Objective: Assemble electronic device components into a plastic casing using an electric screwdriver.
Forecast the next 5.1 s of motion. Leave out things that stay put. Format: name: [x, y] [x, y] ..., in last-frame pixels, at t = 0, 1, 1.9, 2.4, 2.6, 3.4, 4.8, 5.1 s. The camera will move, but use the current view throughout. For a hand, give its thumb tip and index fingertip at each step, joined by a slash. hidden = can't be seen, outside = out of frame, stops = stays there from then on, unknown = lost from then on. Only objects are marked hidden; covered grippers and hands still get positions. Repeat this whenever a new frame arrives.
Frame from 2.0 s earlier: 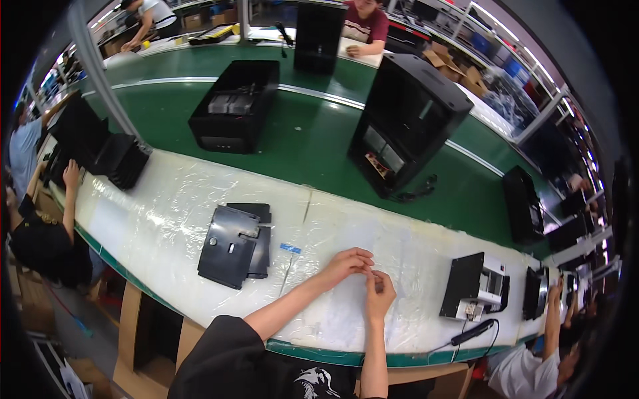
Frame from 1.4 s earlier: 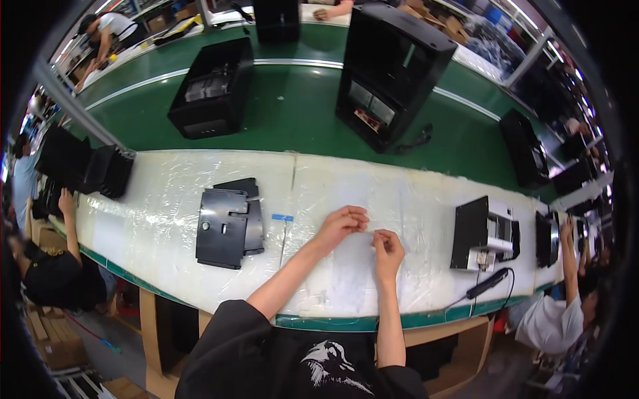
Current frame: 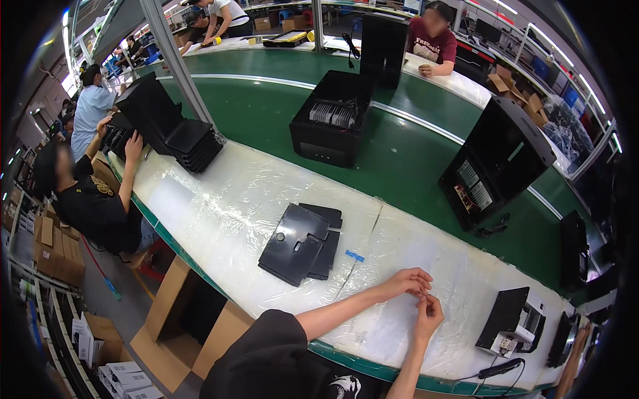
small metal screw: [423, 293] [421, 290] [415, 288] [411, 285] [409, 284] [405, 280] stops
left hand: [419, 287]/[429, 280] [414, 286]/[425, 279] [408, 283]/[420, 276] [405, 281]/[417, 274] [403, 280]/[415, 273] [398, 276]/[408, 269] stops
right hand: [423, 298]/[424, 296] [422, 294]/[420, 294] [417, 292]/[415, 291] [411, 290]/[412, 288] [410, 289]/[411, 288] [406, 285]/[406, 284] [402, 283]/[404, 283] [399, 283]/[402, 282]

